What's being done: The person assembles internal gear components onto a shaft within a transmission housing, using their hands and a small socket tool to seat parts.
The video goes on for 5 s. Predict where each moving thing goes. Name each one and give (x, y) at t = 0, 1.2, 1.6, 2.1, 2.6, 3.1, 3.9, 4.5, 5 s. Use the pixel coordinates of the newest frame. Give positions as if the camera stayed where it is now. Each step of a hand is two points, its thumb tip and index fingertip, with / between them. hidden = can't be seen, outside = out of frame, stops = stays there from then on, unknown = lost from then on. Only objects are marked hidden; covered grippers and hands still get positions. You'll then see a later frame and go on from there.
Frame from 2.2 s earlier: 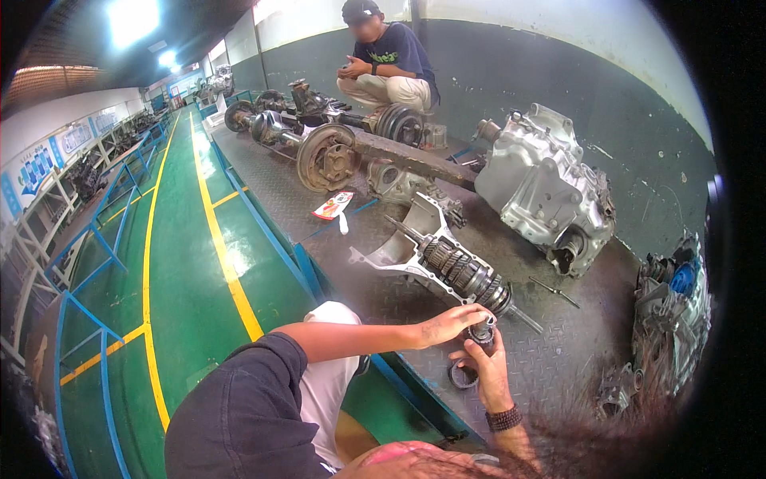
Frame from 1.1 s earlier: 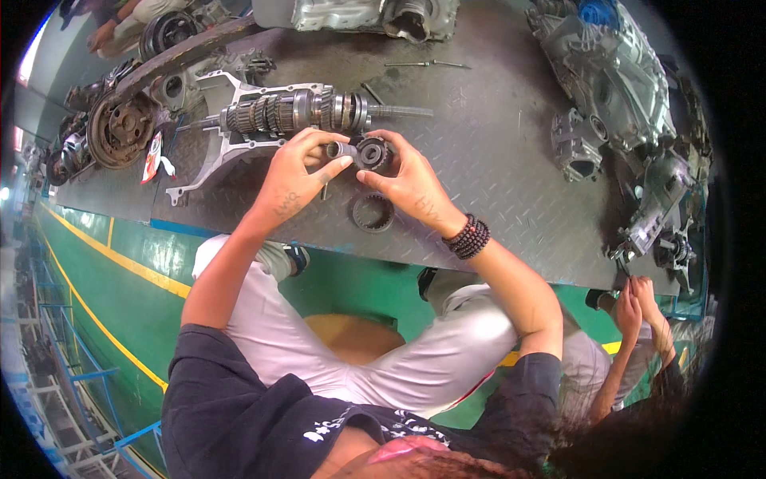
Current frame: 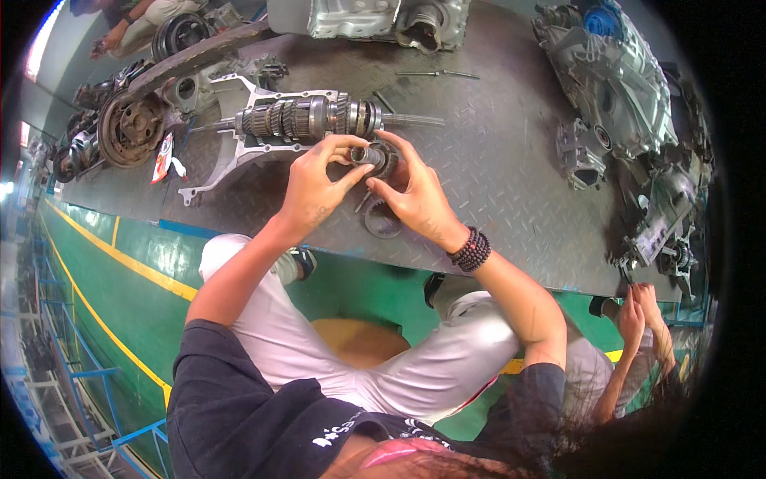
small chrome socket: (364, 156) (366, 163) (353, 164) hidden hidden hidden (358, 208) (353, 209) (349, 210)
dark splined gear hub: (382, 159) (378, 154) (359, 161) (341, 172) (373, 168) (378, 193) (383, 223) (379, 218) (374, 214)
left hand: (370, 166)/(361, 137) (369, 166)/(364, 140) (363, 168)/(348, 126) (357, 177)/(338, 112) (371, 188)/(349, 121) (375, 208)/(357, 139) (380, 195)/(357, 187) (377, 198)/(355, 186) (360, 194)/(343, 184)
right hand: (374, 182)/(382, 133) (386, 170)/(374, 126) (381, 174)/(350, 143) (362, 185)/(335, 155) (373, 183)/(375, 132) (381, 204)/(361, 169) (374, 168)/(362, 194) (368, 175)/(352, 198) (366, 177)/(348, 194)

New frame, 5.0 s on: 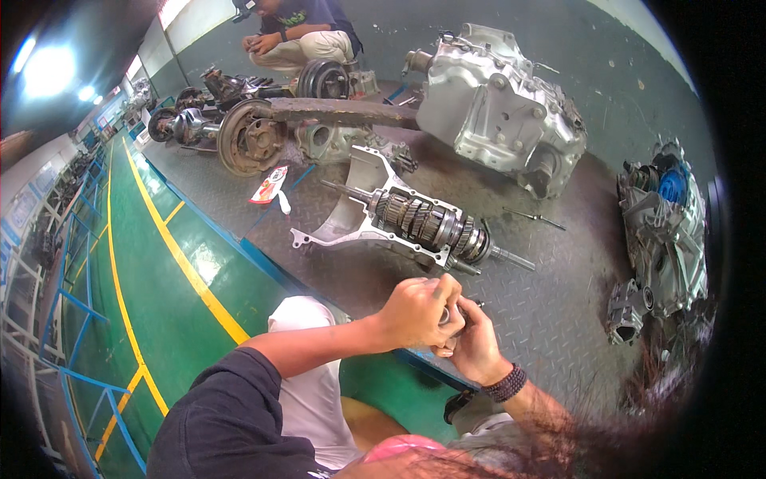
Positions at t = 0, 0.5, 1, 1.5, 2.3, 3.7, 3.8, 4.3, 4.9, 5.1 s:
small chrome socket: (443, 316) hidden hidden hidden (429, 322) (438, 322) (437, 321) (446, 360) (443, 303) (444, 307)
dark splined gear hub: (456, 326) (456, 327) (452, 329) hidden hidden (486, 323) (496, 326) (470, 351) (468, 330) (467, 329)
left hand: (455, 306)/(449, 294) (452, 301)/(450, 289) (452, 296)/(450, 287) (457, 302)/(462, 288) (444, 313)/(460, 295) (442, 292)/(447, 296) (452, 305)/(461, 315) (455, 337)/(459, 353) (452, 289)/(451, 284) (454, 293)/(454, 287)
right hand: (461, 292)/(442, 302) (461, 293)/(438, 305) (469, 290)/(440, 302) (475, 284)/(438, 294) (470, 283)/(427, 296) (460, 315)/(462, 311) (487, 326)/(498, 302) (459, 356)/(478, 332) (472, 342)/(470, 316) (470, 340)/(472, 313)

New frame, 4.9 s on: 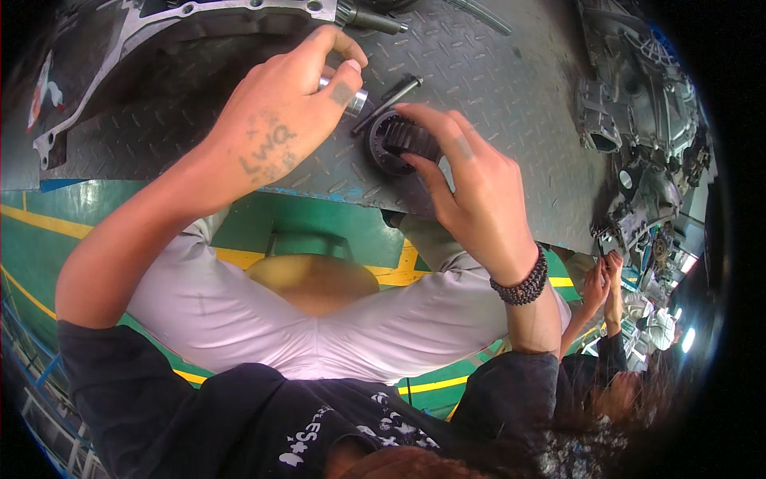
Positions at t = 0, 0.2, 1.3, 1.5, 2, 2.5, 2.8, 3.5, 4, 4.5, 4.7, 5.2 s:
small chrome socket: (345, 96) (351, 105) (394, 111) (385, 108) (397, 119) hidden hidden (438, 107) (416, 121) (423, 109) (425, 105) (403, 105)
dark splined gear hub: (409, 138) (409, 137) (405, 146) (395, 144) (412, 142) (405, 133) (400, 129) (409, 123) (393, 132) (405, 139) stops
left hand: (358, 69)/(349, 59) (365, 76)/(359, 64) (390, 132)/(399, 98) (381, 129)/(395, 96) (396, 136)/(418, 103) unknown
right hand: (420, 156)/(409, 112) (417, 154)/(413, 108) (422, 160)/(426, 126) (421, 157)/(427, 127) (425, 160)/(427, 129) (421, 143)/(418, 114) (421, 142)/(416, 111) (423, 144)/(441, 89) (414, 142)/(423, 108) (410, 129)/(416, 101) (416, 123)/(420, 98) (418, 134)/(417, 106)

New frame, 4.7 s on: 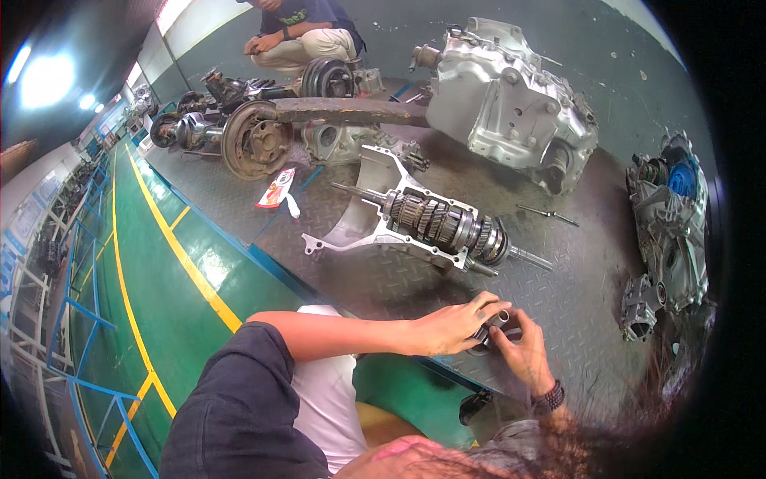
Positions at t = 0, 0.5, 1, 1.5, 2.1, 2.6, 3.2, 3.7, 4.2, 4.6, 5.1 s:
left hand: (476, 341)/(506, 301) (477, 340)/(508, 316) (476, 335)/(503, 323) (477, 339)/(500, 325) (478, 338)/(506, 310) (476, 339)/(500, 315) (478, 339)/(495, 311) (483, 342)/(499, 314) (460, 330)/(490, 301) (454, 326)/(482, 300) (464, 339)/(491, 305)
right hand: (493, 327)/(499, 313) (493, 334)/(497, 318) (496, 332)/(499, 319) (499, 335)/(501, 323) (503, 321)/(508, 290) (503, 317)/(500, 299) (498, 312)/(494, 303) (501, 320)/(501, 307) (483, 310)/(483, 297) (473, 325)/(478, 295) (482, 344)/(493, 295)

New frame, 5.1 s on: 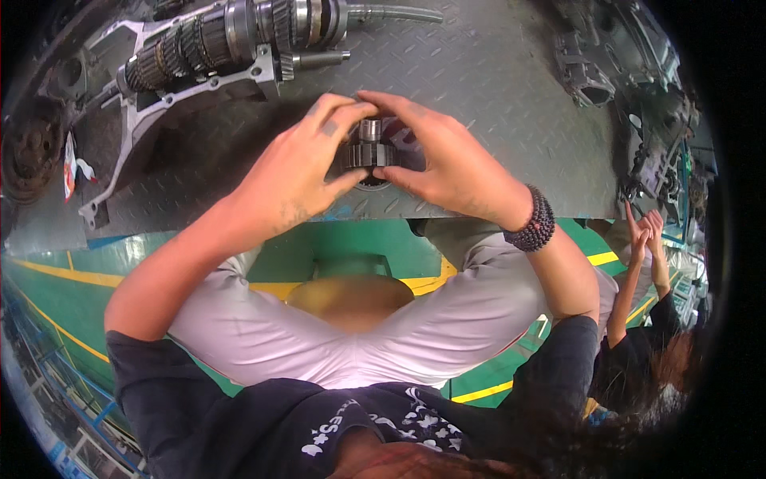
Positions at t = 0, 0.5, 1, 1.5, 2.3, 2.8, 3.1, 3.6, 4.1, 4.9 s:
long steel bolt: hidden (355, 132) (355, 132) (355, 132) (434, 70) (397, 119) (388, 121) (388, 121) (434, 107) (415, 68)
left hand: (356, 170)/(370, 107) (353, 171)/(364, 111) (355, 160)/(363, 101) (333, 153)/(327, 122) (362, 130)/(363, 88) (370, 169)/(359, 125) (370, 163)/(360, 123) (366, 165)/(351, 119) (367, 169)/(372, 103) (370, 156)/(364, 71)
right hand: (387, 168)/(365, 91) (398, 162)/(378, 115) (398, 171)/(376, 107) (415, 101)/(388, 77) (461, 64)/(458, 34) (383, 133)/(370, 105) (378, 136)/(364, 108) (382, 139)/(368, 114) (417, 112)/(420, 90) (458, 78)/(439, 71)

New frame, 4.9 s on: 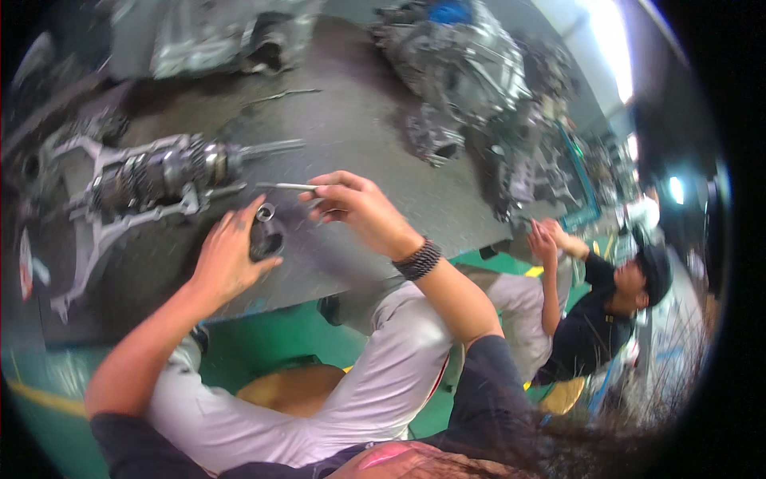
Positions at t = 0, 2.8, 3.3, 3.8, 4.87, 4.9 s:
long steel bolt: (291, 187) (332, 168) (295, 193) (293, 211) (290, 186) (288, 184)
right hand: (326, 184)/(314, 182) (329, 154)/(317, 168) (313, 178)/(307, 196) (304, 189)/(301, 208) (306, 168)/(296, 188) (303, 166)/(293, 187)

